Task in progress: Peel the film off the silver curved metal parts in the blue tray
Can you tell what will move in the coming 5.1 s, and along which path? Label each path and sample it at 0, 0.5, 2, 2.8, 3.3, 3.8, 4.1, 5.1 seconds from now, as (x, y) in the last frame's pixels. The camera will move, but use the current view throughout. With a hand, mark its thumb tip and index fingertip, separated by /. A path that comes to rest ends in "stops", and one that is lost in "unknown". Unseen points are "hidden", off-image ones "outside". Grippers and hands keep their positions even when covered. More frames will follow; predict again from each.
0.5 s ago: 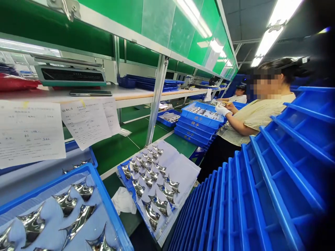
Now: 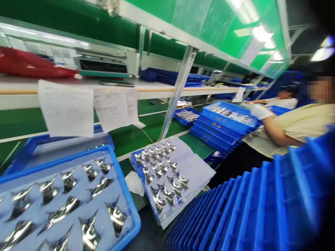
silver curved metal part: (99, 188) (99, 188) (60, 201) (57, 219) (54, 222) (57, 224) (45, 226) outside

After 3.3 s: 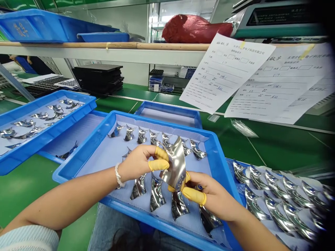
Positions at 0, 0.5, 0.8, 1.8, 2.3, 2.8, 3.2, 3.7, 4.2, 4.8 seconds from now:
silver curved metal part: (175, 165) (182, 169) (173, 163) (131, 143) (102, 173) (104, 169) (106, 166) (108, 162) stops
silver curved metal part: (160, 162) (160, 162) (160, 162) (160, 162) (160, 162) (160, 161) (163, 136) (168, 153) (177, 162) (176, 169)
left hand: (172, 165)/(165, 166) (173, 177)/(167, 175) (171, 155)/(167, 157) (129, 149)/(127, 151) (116, 160)/(108, 163) (153, 141)/(151, 146) (151, 136)/(155, 135) (162, 162)/(159, 162) (164, 173)/(163, 170) (167, 173)/(166, 168)
right hand: (180, 189)/(178, 194) (175, 188)/(168, 186) (183, 193)/(171, 191) (175, 171)/(170, 167) (173, 166)/(168, 165) (178, 165)/(173, 166) (169, 156)/(169, 158) (170, 164)/(170, 161) (171, 172)/(172, 174) (183, 171)/(189, 182)

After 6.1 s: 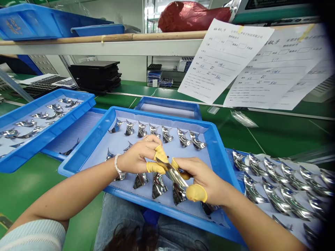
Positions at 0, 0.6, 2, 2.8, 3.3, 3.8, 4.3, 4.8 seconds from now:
silver curved metal part: (174, 175) (173, 180) (173, 182) (162, 144) (163, 144) (163, 142) (130, 127) hidden
left hand: (166, 174)/(166, 171) (167, 177)/(165, 174) (167, 181)/(164, 177) (159, 134)/(160, 139) (160, 136)/(157, 142) (160, 139)/(158, 138) (129, 134)/(131, 131) (104, 153)/(102, 149)
right hand: (188, 194)/(185, 181) (189, 210)/(188, 185) (189, 209)/(190, 189) (173, 151)/(170, 158) (169, 155)/(168, 155) (169, 151)/(172, 155) (169, 148)/(167, 141) (167, 155)/(162, 148)

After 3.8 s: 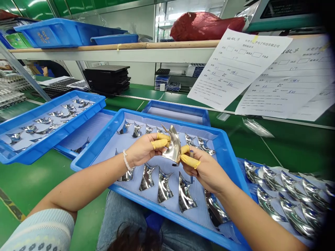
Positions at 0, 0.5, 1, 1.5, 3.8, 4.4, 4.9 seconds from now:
silver curved metal part: (173, 146) (141, 129) hidden hidden (105, 154) stops
silver curved metal part: (139, 151) (139, 151) (139, 151) (143, 155) (166, 146) (166, 141) (165, 139)
left hand: (170, 143)/(167, 142) (137, 136)/(140, 134) (112, 153)/(110, 149) (138, 152)/(141, 149) (162, 144)/(166, 139) (168, 156)/(167, 153) (165, 145)/(162, 146)
right hand: (178, 155)/(180, 159) (178, 152)/(175, 145) (175, 159)/(170, 152) (172, 156)/(168, 154) (180, 150)/(179, 148) (171, 156)/(172, 155) (181, 148)/(176, 152)

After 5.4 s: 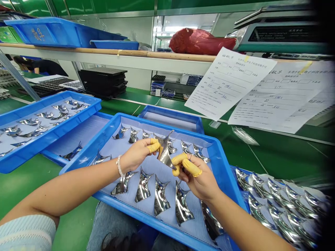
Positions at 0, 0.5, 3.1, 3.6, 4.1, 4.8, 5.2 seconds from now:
silver curved metal part: (166, 151) (165, 149) (115, 150) stops
silver curved metal part: (200, 153) (200, 153) (173, 146) (184, 163) (185, 173) (177, 179) (176, 181)
left hand: (163, 145)/(160, 150) (162, 142)/(158, 148) (161, 145)/(162, 145) (165, 166)/(162, 164) (166, 168)/(169, 161) (172, 171)/(172, 171) (171, 172)/(172, 172)
right hand: (182, 159)/(173, 165) (170, 160)/(170, 167) unknown

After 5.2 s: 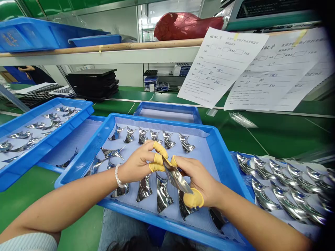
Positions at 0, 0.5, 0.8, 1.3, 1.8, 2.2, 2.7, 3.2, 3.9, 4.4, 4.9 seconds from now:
silver curved metal part: (176, 176) (176, 177) (175, 175) (172, 157) (162, 152) (163, 150) (164, 150) (150, 164) (138, 157) (139, 162) hidden
silver curved metal part: (186, 143) (186, 143) (186, 143) (186, 143) (186, 143) (186, 143) (186, 143) (185, 143) (186, 138) (167, 135) (167, 152)
left hand: (167, 169)/(169, 169) (168, 172)/(169, 172) (168, 171)/(167, 172) (166, 161)/(161, 162) (160, 143)/(157, 149) (161, 144)/(156, 151) (162, 151)/(159, 149) (145, 165)/(147, 166) (130, 155)/(133, 158) (155, 143)/(158, 133) (161, 160)/(159, 161)
right hand: (188, 203)/(178, 178) (171, 192)/(182, 184) (174, 197)/(183, 184) (184, 163)/(183, 170) (171, 157)/(167, 164) (166, 159)/(171, 163) (167, 159)/(171, 163) (183, 141)/(181, 142) (196, 148)/(190, 148) (176, 152)/(176, 150) (168, 167)/(171, 167)

